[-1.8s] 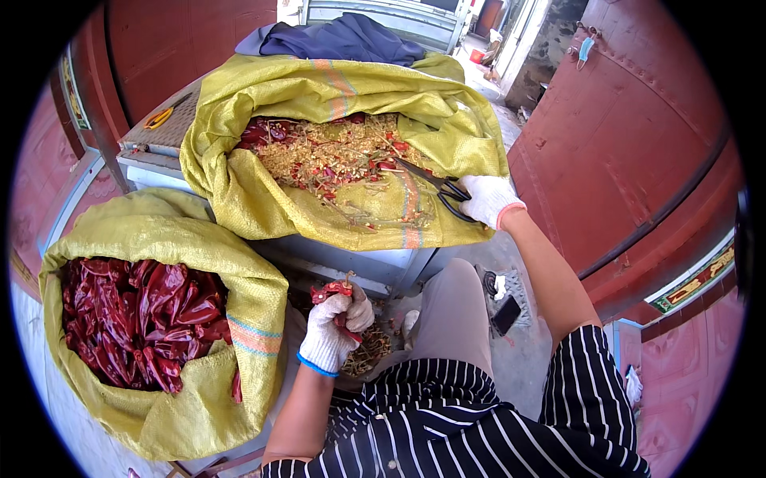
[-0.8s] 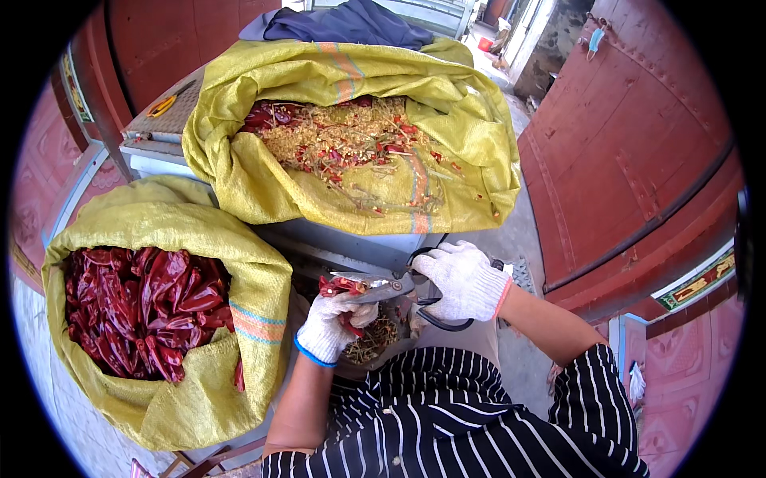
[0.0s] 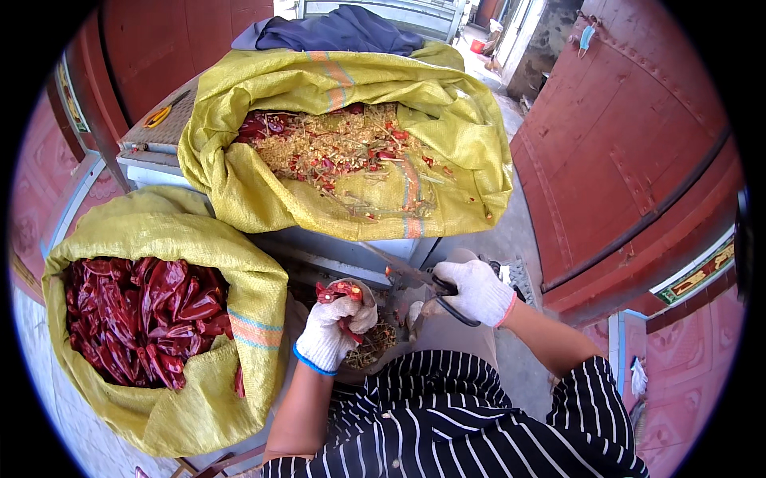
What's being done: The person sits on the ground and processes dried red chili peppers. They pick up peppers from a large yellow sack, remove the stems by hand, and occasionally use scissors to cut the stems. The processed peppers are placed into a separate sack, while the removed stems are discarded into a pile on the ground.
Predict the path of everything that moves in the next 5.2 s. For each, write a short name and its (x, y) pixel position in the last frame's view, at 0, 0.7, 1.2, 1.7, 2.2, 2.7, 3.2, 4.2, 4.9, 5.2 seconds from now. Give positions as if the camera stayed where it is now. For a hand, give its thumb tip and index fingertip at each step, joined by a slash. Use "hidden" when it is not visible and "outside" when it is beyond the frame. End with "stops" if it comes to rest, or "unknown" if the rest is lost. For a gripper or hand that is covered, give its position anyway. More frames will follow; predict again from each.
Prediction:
black scissors: (427, 282) (446, 169) (453, 154) stops
yellow sack of stemmed chilies and seeds: (345, 143) (345, 143) (331, 136) (320, 121) (302, 120) (264, 118) (280, 100) (247, 126) (303, 104) (310, 104)
bunch of dried red chilies: (340, 299) (132, 295) hidden hidden hidden hidden hidden hidden hidden hidden
left hand: (348, 307)/(364, 304) (137, 303)/(119, 287) (131, 299)/(111, 256) (245, 127)/(193, 85) (179, 72)/(178, 61) (146, 83)/(148, 70) (162, 67)/(172, 55) (206, 55)/(211, 32) (225, 76)/(282, 65) (217, 82)/(276, 80)
right hand: (425, 303)/(440, 283) (439, 157)/(454, 156) (313, 92)/(323, 110) (303, 44)/(294, 44) (225, 121)/(221, 122) (258, 101)/(264, 91) (273, 97)/(276, 87) (277, 97)/(283, 87) (290, 96)/(296, 86) (292, 91)/(298, 82)

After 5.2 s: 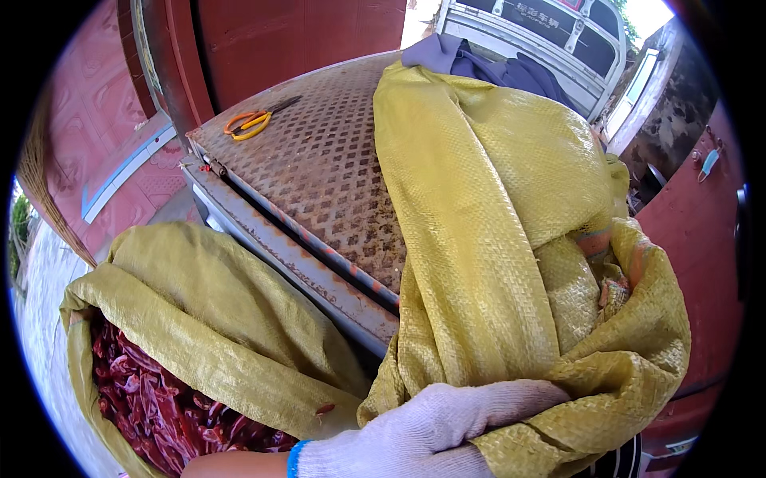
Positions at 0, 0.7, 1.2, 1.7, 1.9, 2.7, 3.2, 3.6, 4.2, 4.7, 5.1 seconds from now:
yellow sack of stemmed chilies and seeds: (527, 269) (532, 292) (543, 293) (531, 299) (516, 291) (505, 281) (486, 283) (544, 300) stops
dried red chili pepper: hidden hidden hidden (559, 314) (567, 313) (597, 196) (586, 174) (646, 256) (560, 435) (541, 427) (531, 441)
left hand: outside/(611, 438) (482, 283)/(450, 210) (402, 148)/(410, 136) (345, 107)/(348, 109) (302, 96)/(302, 92) (329, 202)/(347, 177) (307, 210)/(313, 178) (288, 144)/(294, 137) (559, 457)/(569, 387) (531, 436)/(540, 407) (527, 442)/(528, 433)
right hand: (447, 157)/(455, 144) (555, 234)/(557, 214) (571, 316)/(567, 275) (581, 305)/(560, 266) (593, 284)/(562, 241) (585, 148)/(568, 149) (599, 159)/(586, 148) (672, 217)/(660, 201) (563, 421)/(567, 405) (545, 445)/(547, 414) (541, 456)/(549, 444)

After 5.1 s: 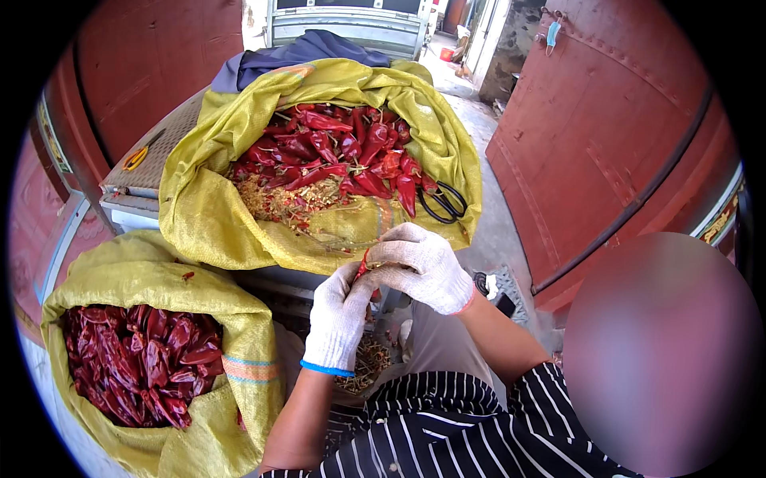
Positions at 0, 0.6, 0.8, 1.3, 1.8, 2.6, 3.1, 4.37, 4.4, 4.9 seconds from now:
dried red chili pepper: (364, 270) (373, 296) (374, 301) (342, 309) (338, 321) (343, 329) (341, 332) (361, 321) (360, 321) (348, 324)
dried red chili pepper: (407, 195) (407, 195) (407, 195) (407, 195) (407, 188) (333, 309) (325, 309) hidden hidden hidden
dried red chili pepper: hidden hidden hidden hidden hidden (395, 191) (401, 183) (341, 305) (341, 304) (331, 303)
left hand: (369, 278)/(374, 274) (369, 296)/(374, 294) (370, 297)/(378, 302) (331, 299)/(342, 303) (337, 298)/(338, 285) (349, 304)/(348, 290) (338, 301)/(339, 287) (352, 310)/(359, 292) (353, 309)/(361, 293) (340, 309)/(345, 303)
right hand: (379, 278)/(372, 260) (380, 284)/(374, 275) (378, 273)/(367, 278) (398, 260)/(400, 251) (402, 203)/(413, 204) (394, 195)/(402, 201) (391, 192)/(409, 194) (360, 294)/(359, 287) (361, 291)/(360, 285) (379, 265)/(384, 272)

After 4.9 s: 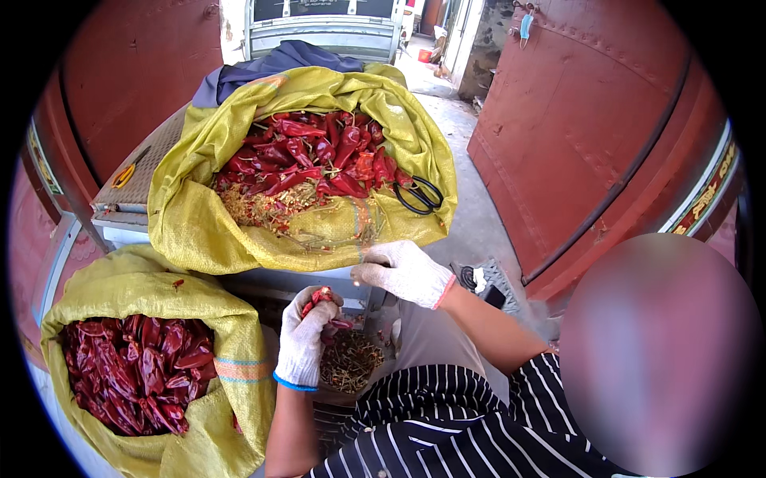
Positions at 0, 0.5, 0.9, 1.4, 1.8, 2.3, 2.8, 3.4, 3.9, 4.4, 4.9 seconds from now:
dried red chili pepper: (403, 179) (411, 177) (379, 251) (331, 304) (328, 321) (334, 305) (345, 303) (199, 343) (199, 371) hidden hidden
left hand: (326, 306)/(331, 299) (337, 307)/(334, 290) (338, 308)/(333, 281) (360, 313)/(342, 290) (377, 325)/(370, 300) (362, 308)/(359, 303) (352, 311)/(341, 304) (243, 339)/(235, 321) (215, 385)/(200, 346) (174, 386)/(169, 367) (199, 441)/(198, 435)
right hand: (362, 260)/(367, 267) (414, 179)/(427, 180) (396, 232)/(399, 233) (345, 290)/(347, 289) (364, 315)/(352, 305) (348, 286)/(343, 282) (351, 276)/(348, 285) (352, 317)/(350, 306) (261, 379)/(246, 372) (203, 272)/(181, 262) (297, 298)/(266, 283)

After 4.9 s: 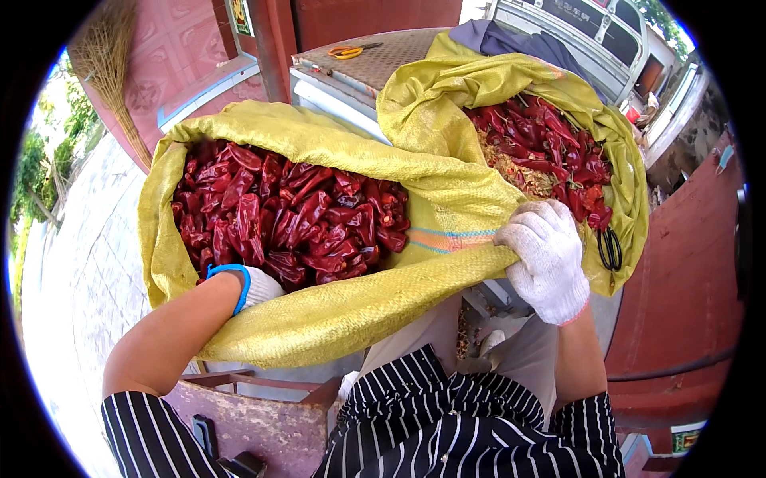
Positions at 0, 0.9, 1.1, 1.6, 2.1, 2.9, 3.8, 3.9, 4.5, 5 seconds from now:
yellow sack of stemless chilies: (311, 233) (283, 238) (294, 233) (293, 238) (261, 228) (267, 226) (284, 192) (284, 194) (285, 213) (288, 222)
left hand: (275, 314)/(274, 307) (301, 309)/(317, 273) (252, 230)/(225, 160) (172, 250)/(169, 236) (147, 229)/(149, 213) (230, 248)/(222, 195) (235, 185)/(238, 160) (233, 188)/(238, 166) (315, 223)/(312, 194) (258, 257)/(260, 231)
right hand: (513, 266)/(503, 237) (377, 320)/(359, 305) (369, 310)/(356, 290) (303, 271)/(305, 190) (205, 262)/(176, 226) (284, 230)/(276, 209) (366, 90)/(368, 75) (365, 106)/(368, 86) (379, 125)/(360, 102) (395, 185)/(386, 170)

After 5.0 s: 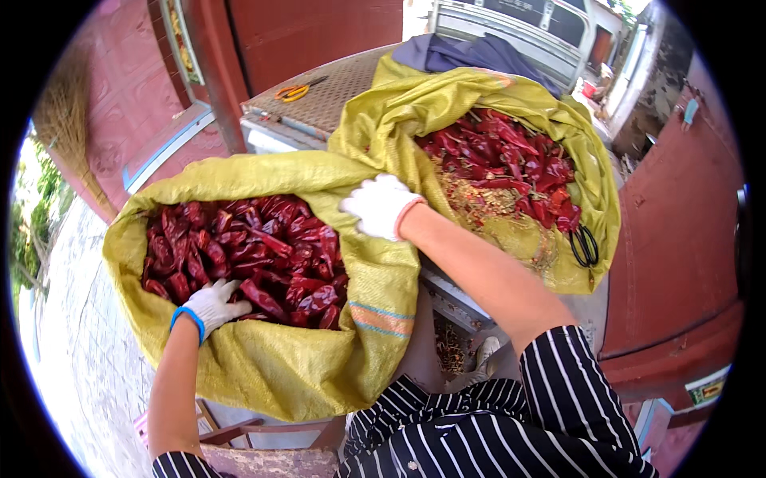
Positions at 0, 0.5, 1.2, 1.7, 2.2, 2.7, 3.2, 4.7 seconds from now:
long dried red chili pepper: (500, 184) (500, 184) (500, 184) (529, 192) (507, 282) (488, 321) (492, 317) (482, 309)
left hand: (242, 315)/(239, 288) (272, 307)/(272, 275) (484, 299)/(466, 242) (489, 295)/(476, 236) (491, 283)/(494, 270) (488, 305)/(492, 302) (497, 322)/(493, 315) (492, 321)/(488, 302)
right hand: (361, 225)/(350, 211) (510, 182)/(513, 159) (533, 187)/(537, 172) (558, 190)/(556, 185) (522, 264)/(512, 262) (505, 306)/(503, 297) (498, 311)/(496, 301) (511, 298)/(510, 286)

